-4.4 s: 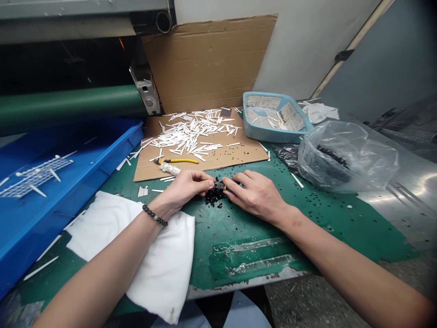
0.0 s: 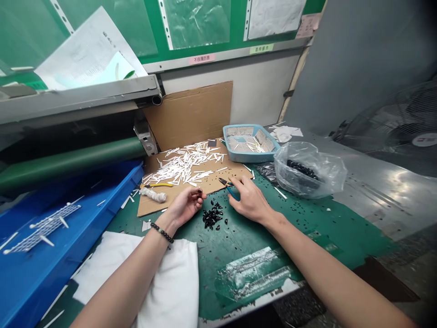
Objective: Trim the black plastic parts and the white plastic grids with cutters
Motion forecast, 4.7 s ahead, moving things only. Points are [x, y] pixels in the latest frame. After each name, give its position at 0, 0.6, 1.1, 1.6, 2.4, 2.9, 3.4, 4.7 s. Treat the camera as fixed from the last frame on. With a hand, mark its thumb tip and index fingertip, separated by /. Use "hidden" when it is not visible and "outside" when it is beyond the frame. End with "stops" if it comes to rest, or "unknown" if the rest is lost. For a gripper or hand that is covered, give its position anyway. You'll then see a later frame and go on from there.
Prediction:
blue-handled cutters: [231, 187] [230, 189] [229, 191] [225, 197] [224, 198] [221, 201] [228, 192] [226, 196]
small black plastic part: hidden [215, 203] [211, 198] [210, 194] [210, 194] [209, 199] [207, 196] [212, 194]
left hand: [200, 191]/[201, 192] [217, 202]/[215, 202] [213, 199]/[213, 202] [212, 193]/[206, 200] [213, 194]/[205, 201] [213, 197]/[204, 203] [205, 191]/[205, 194] [214, 197]/[211, 198]
right hand: [232, 193]/[228, 179] [231, 192]/[227, 185] [229, 193]/[225, 185] [223, 200]/[222, 191] [222, 201]/[221, 191] [220, 203]/[221, 198] [225, 195]/[226, 188] [223, 199]/[222, 191]

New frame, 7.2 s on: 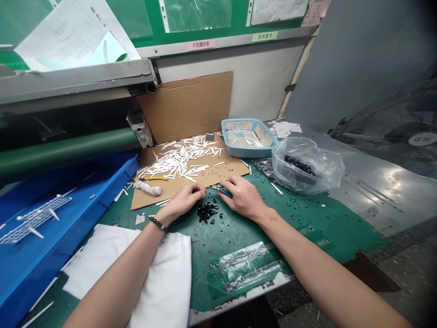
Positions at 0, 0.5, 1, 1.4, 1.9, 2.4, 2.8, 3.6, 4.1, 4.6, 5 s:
blue-handled cutters: [222, 190] [221, 192] [220, 193] [220, 193] [217, 197] [224, 186] [224, 185] [220, 190] [218, 191] [224, 184] [225, 186]
small black plastic part: hidden hidden hidden hidden hidden hidden hidden [206, 187] [207, 187] [192, 192] hidden
left hand: [206, 194]/[206, 195] [203, 189]/[202, 188] [207, 193]/[205, 189] [206, 193]/[205, 189] [208, 197]/[206, 195] [205, 188]/[203, 192] [217, 203]/[217, 205] [208, 186]/[202, 191] [209, 188]/[204, 193] [191, 192]/[193, 193] [202, 204]/[203, 206]
right hand: [219, 193]/[220, 187] [217, 196]/[218, 188] [217, 197]/[217, 189] [217, 197]/[217, 189] [218, 199]/[220, 197] [222, 187]/[224, 184] [222, 187]/[223, 184] [217, 191]/[220, 186] [218, 193]/[221, 191] [222, 186]/[224, 181] [228, 190]/[226, 181]

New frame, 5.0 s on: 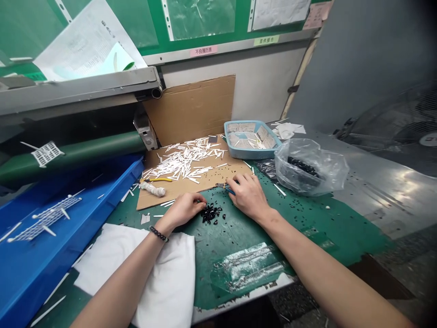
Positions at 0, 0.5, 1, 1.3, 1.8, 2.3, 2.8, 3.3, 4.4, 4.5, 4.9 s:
blue-handled cutters: [228, 188] [230, 186] [231, 183] [230, 187] [226, 193] [222, 192] [218, 197] [217, 200] [225, 192] stops
small black plastic part: hidden [204, 206] [194, 191] [195, 190] [198, 192] [200, 193] [204, 195] [206, 199] hidden hidden hidden
small black plastic part: hidden hidden hidden hidden hidden hidden hidden hidden hidden [204, 209] [199, 198]
left hand: [205, 205]/[206, 207] [206, 206]/[205, 209] [194, 190]/[193, 192] [194, 190]/[196, 190] [197, 194]/[199, 193] [201, 196]/[202, 193] [206, 198]/[205, 195] [209, 201]/[205, 202] [204, 212]/[203, 214] [203, 210]/[203, 213] [201, 199]/[198, 201]
right hand: [231, 191]/[228, 183] [237, 186]/[231, 183] [233, 186]/[236, 187] [230, 188]/[233, 187] [223, 192]/[227, 192] [219, 194]/[222, 187] [216, 200]/[216, 191] [219, 199]/[221, 200] [223, 193]/[224, 188] [223, 193]/[224, 188] [220, 196]/[220, 190]

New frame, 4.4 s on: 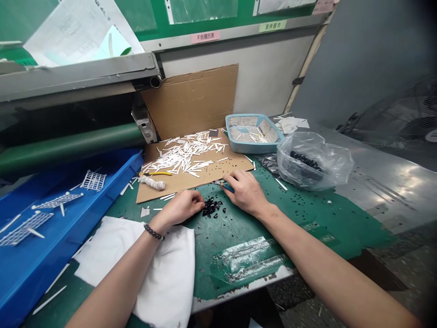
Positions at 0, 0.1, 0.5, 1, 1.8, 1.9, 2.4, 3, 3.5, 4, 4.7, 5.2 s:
blue-handled cutters: [226, 186] [226, 185] [223, 187] [218, 192] [217, 194] [217, 193] [223, 186] [221, 188] [218, 192] [216, 194] [222, 185] [219, 192]
small black plastic part: hidden [204, 203] [200, 191] [203, 188] [205, 190] [205, 190] hidden hidden hidden hidden hidden hidden
small black plastic part: hidden hidden hidden hidden hidden hidden hidden [204, 199] [204, 190] [205, 193] [198, 188] [201, 188]
left hand: [205, 205]/[204, 208] [203, 203]/[203, 206] [202, 193]/[198, 194] [205, 190]/[205, 189] [208, 193]/[207, 191] [206, 192]/[205, 191] [201, 207]/[202, 206] [206, 200]/[203, 202] [204, 189]/[202, 193] [208, 192]/[204, 195] [201, 189]/[199, 192] [204, 189]/[200, 194]
right hand: [224, 186]/[225, 182] [223, 187]/[225, 182] [221, 189]/[221, 183] [216, 193]/[215, 186] [219, 193]/[221, 194] [217, 193]/[220, 192] [220, 188]/[223, 185] [218, 190]/[220, 185] [215, 192]/[217, 186] [218, 193]/[217, 190] [223, 189]/[221, 177] [219, 197]/[216, 185]

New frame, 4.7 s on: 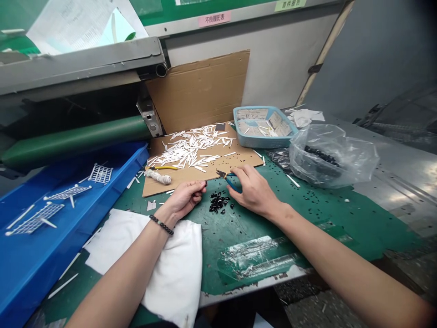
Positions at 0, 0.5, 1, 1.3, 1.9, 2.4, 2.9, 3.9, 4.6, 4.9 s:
blue-handled cutters: [230, 180] [226, 187] [227, 190] [227, 191] [226, 190] [225, 190] [232, 182] [237, 178] [226, 190] [227, 189]
right hand: [231, 185]/[229, 172] [227, 192]/[224, 180] [226, 193]/[224, 181] [226, 195]/[225, 184] [228, 193]/[225, 187] [227, 193]/[224, 188] [232, 185]/[229, 175] [239, 180]/[236, 171] [228, 194]/[223, 181] [228, 194]/[224, 181]

